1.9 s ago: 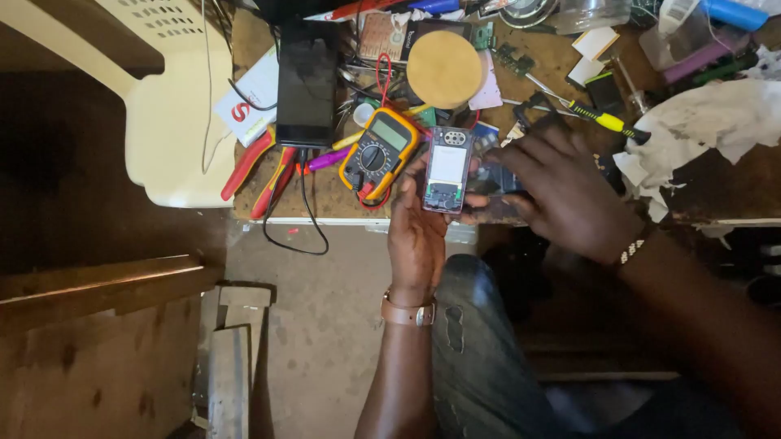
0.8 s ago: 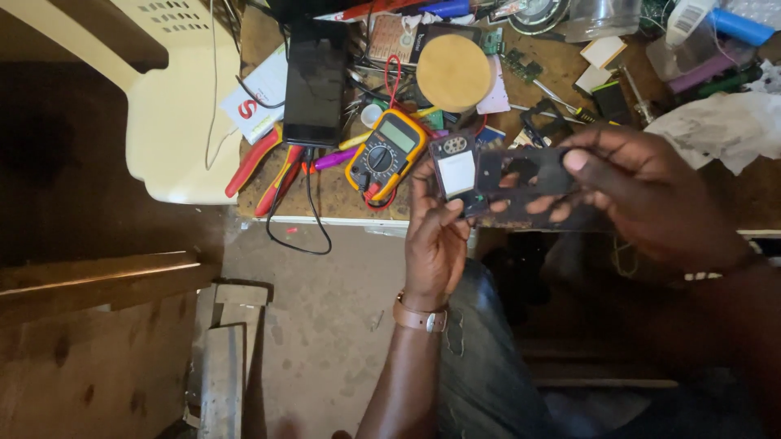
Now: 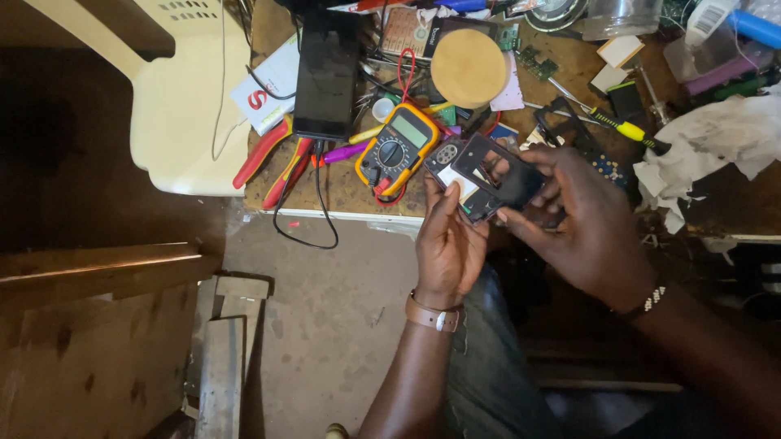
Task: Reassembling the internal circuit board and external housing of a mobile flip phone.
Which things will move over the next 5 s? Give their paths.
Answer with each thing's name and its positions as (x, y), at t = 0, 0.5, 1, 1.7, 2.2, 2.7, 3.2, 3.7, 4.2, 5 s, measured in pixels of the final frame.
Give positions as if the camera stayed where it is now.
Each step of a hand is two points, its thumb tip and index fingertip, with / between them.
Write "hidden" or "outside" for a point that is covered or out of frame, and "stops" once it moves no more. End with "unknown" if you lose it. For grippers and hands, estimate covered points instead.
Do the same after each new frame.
red flip phone body: (461, 180) (467, 181) (474, 186) (480, 184) (482, 184) (502, 199) (523, 211) (522, 214) (528, 202) (524, 195)
dark screen cover with window: (498, 172) (497, 174) (484, 179) (482, 181) (482, 181) (501, 199) (521, 211) (519, 212) (527, 202) (521, 205)
left hand: (454, 188)/(444, 153) (436, 179)/(480, 141) (442, 182)/(483, 139) (444, 188)/(474, 150) (466, 190)/(484, 155) (498, 200)/(492, 129) (514, 209)/(508, 142) (513, 205)/(534, 154) (548, 229)/(538, 168) (508, 210)/(518, 179)
right hand: (501, 220)/(521, 164) (504, 215)/(524, 168) (499, 213)/(511, 166) (489, 217)/(504, 167) (487, 219)/(503, 168) (576, 167)/(575, 132) (542, 195)/(538, 183) (535, 186)/(548, 204) (552, 191)/(563, 189) (537, 220)/(530, 177)

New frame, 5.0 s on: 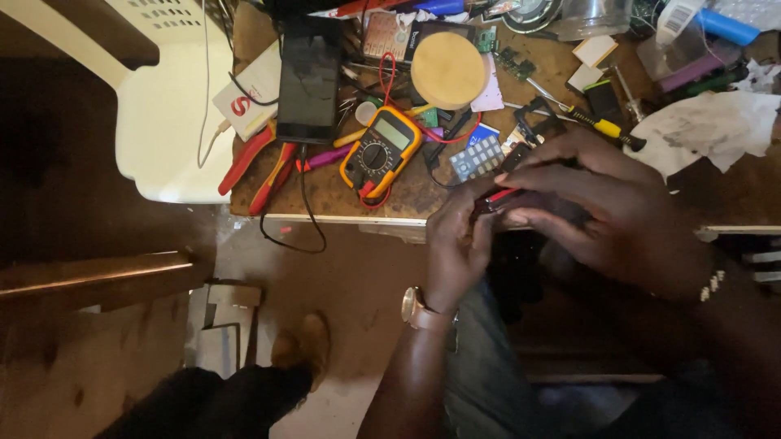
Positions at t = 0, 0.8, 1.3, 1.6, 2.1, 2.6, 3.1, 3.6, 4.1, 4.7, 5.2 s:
red flip phone body: (503, 195) (516, 186) (516, 178) (519, 183) (510, 192) (524, 199) (522, 197) (518, 172) (501, 171) (471, 183) (442, 194)
dark screen cover with window: (500, 205) (524, 194) (521, 186) (523, 190) (510, 190) (519, 193) (518, 190) (513, 167) (493, 164) (463, 165) hidden
left hand: (489, 210)/(498, 179) (512, 215)/(506, 172) (493, 210)/(501, 182) (492, 210)/(502, 188) (477, 194)/(502, 198) (499, 214)/(511, 176) (490, 213)/(502, 187) (489, 203)/(496, 183) (468, 195)/(475, 183) (448, 192)/(452, 182) (410, 185)/(436, 151)
right hand: (515, 219)/(506, 178) (566, 162)/(553, 148) (562, 163)/(557, 146) (551, 175)/(551, 153) (529, 231)/(513, 194) (562, 198)/(528, 176) (559, 195)/(530, 170) (522, 188)/(526, 120) (514, 181)/(543, 135) (498, 186)/(517, 170) (491, 232)/(499, 200)

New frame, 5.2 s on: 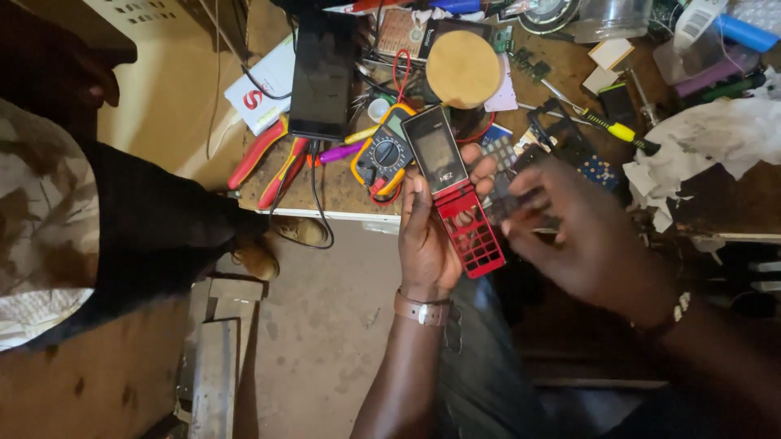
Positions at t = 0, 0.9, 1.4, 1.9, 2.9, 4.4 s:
red flip phone body: (454, 193) (513, 215) (524, 222) (520, 226) (510, 237) (515, 201)
left hand: (423, 183)/(449, 150) (500, 194)/(505, 195) (511, 199)/(516, 202) (502, 197)/(507, 202) (538, 219)/(524, 190) (491, 188)/(497, 214)
right hand: (503, 231)/(512, 200) (542, 142)/(538, 141) (520, 152)/(519, 163) (513, 151)/(516, 167) (531, 161)/(533, 172) (524, 199)/(504, 203)

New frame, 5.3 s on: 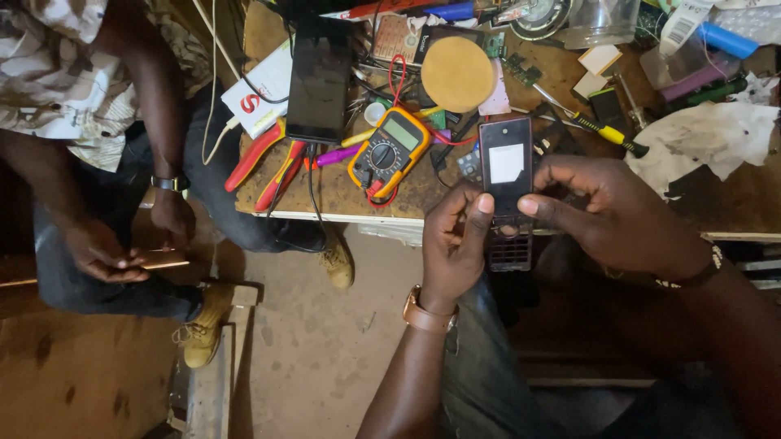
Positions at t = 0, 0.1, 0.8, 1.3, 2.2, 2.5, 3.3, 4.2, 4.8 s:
red flip phone body: (508, 205) (508, 206) (505, 228) (505, 227) (504, 213) (501, 219) (494, 219) (465, 209) (491, 214)
dark screen cover with window: (506, 167) (507, 168) (500, 196) (500, 194) (507, 191) (499, 188) (484, 182) (452, 180) (496, 194)
left hand: (485, 199)/(484, 223) (484, 198)/(483, 225) (478, 195)/(475, 222) (477, 195)/(485, 216) (491, 196)/(488, 213) (479, 190)/(479, 212) (461, 182)/(475, 196) (428, 180)/(448, 162) (444, 208)/(507, 155)
right hand: (523, 203)/(531, 213) (523, 206)/(531, 215) (520, 193)/(530, 215) (519, 190)/(525, 208) (520, 203)/(522, 210) (518, 192)/(515, 198) (550, 163)/(524, 175) (518, 307)/(508, 309) (510, 209)/(512, 196)

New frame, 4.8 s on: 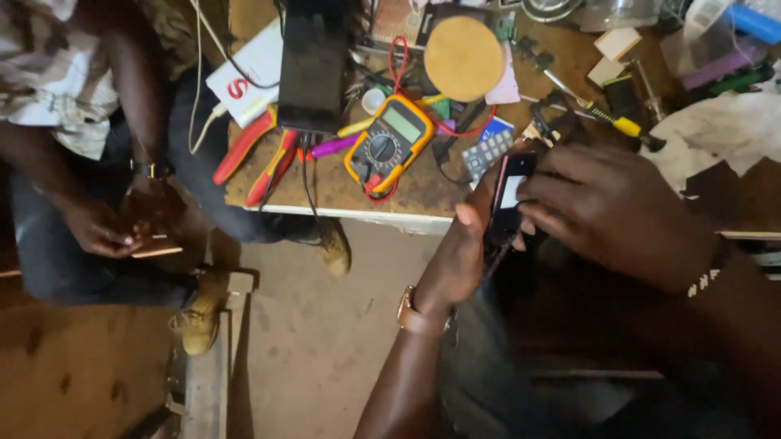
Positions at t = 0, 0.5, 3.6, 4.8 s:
red flip phone body: (505, 217) (518, 223) (479, 213) (488, 203)
dark screen cover with window: (511, 195) (527, 198) (472, 173) (481, 166)
left hand: (458, 213)/(525, 152) (496, 215)/(545, 154) (398, 183)/(481, 141) (411, 179)/(497, 153)
right hand: (524, 210)/(528, 197) (534, 227)/(528, 202) (739, 208)/(734, 210) (473, 252)/(477, 251)

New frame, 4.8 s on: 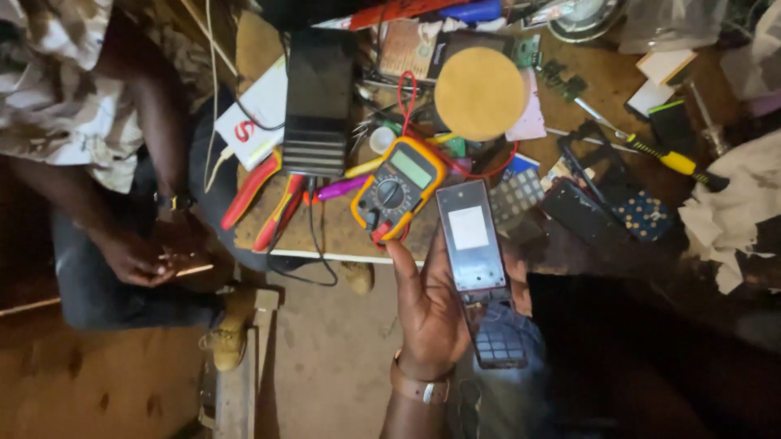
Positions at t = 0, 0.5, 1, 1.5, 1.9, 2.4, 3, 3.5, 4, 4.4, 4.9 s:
red flip phone body: (480, 278) (469, 279) (468, 304) (484, 306) (488, 306) (493, 304) (493, 307) (490, 304) (502, 302) (501, 301) (497, 306)
dark screen cover with window: (470, 235) (456, 239) (453, 259) (471, 261) (468, 262) (473, 261) (472, 262) (469, 262) (471, 255) stops
blue circuit board: (641, 215) (641, 215) (641, 215) (641, 215) (641, 215) (641, 215) (637, 227) (681, 192) (616, 249) (599, 276) (571, 284)
black plastic housing frame: (594, 159) (594, 159) (594, 159) (594, 159) (594, 159) (594, 159) (594, 159) (598, 163) (604, 185) stops
crumpled white tissue: (735, 201) (735, 201) (735, 201) (748, 211) (744, 235) (759, 287) outside stops
left hand: (393, 253)/(488, 219) (380, 251)/(470, 212) (380, 273)/(466, 238) (412, 273)/(484, 238) (416, 276)/(491, 253) (421, 275)/(488, 238) (420, 273)/(490, 245) (414, 276)/(485, 239) (425, 266)/(485, 213) (449, 265)/(506, 227) (470, 272)/(492, 229)
right hand: (492, 281)/(497, 279) (513, 293)/(520, 292) (594, 353)/(611, 361) (765, 179)/(780, 140) (747, 185)/(742, 165) (723, 196)/(733, 188) (641, 265)/(656, 209) (736, 215)/(729, 200) (663, 267)/(643, 277) (649, 279)/(622, 238) (615, 295)/(597, 235)

